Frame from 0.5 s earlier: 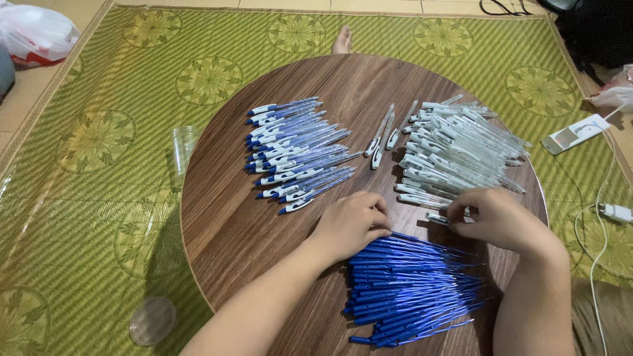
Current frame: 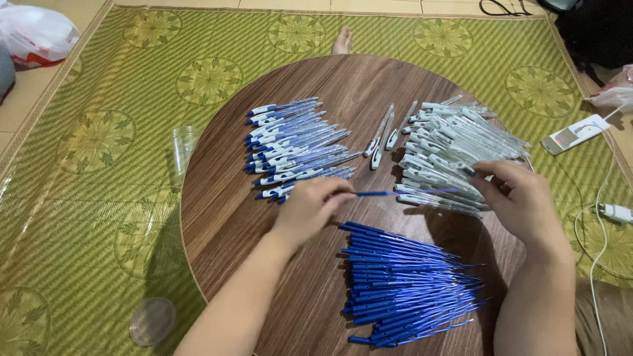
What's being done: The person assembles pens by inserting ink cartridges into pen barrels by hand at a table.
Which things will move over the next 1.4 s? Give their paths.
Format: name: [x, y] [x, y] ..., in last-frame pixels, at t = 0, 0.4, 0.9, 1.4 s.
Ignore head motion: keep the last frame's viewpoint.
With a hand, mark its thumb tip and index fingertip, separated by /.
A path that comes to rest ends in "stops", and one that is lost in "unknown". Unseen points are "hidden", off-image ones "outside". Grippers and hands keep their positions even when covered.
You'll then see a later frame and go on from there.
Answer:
blue ink cartridge: [401, 193] [383, 178] [386, 189] hidden
clear pen barrel with white grip: [500, 182] [489, 182] [466, 191] [417, 224]
left hand: [350, 198]/[355, 193] [333, 186]/[334, 182] [336, 192]/[337, 187] [378, 225]/[380, 222]
right hand: [473, 182]/[473, 169] [465, 183]/[460, 174] [452, 196]/[445, 185] [394, 225]/[396, 223]

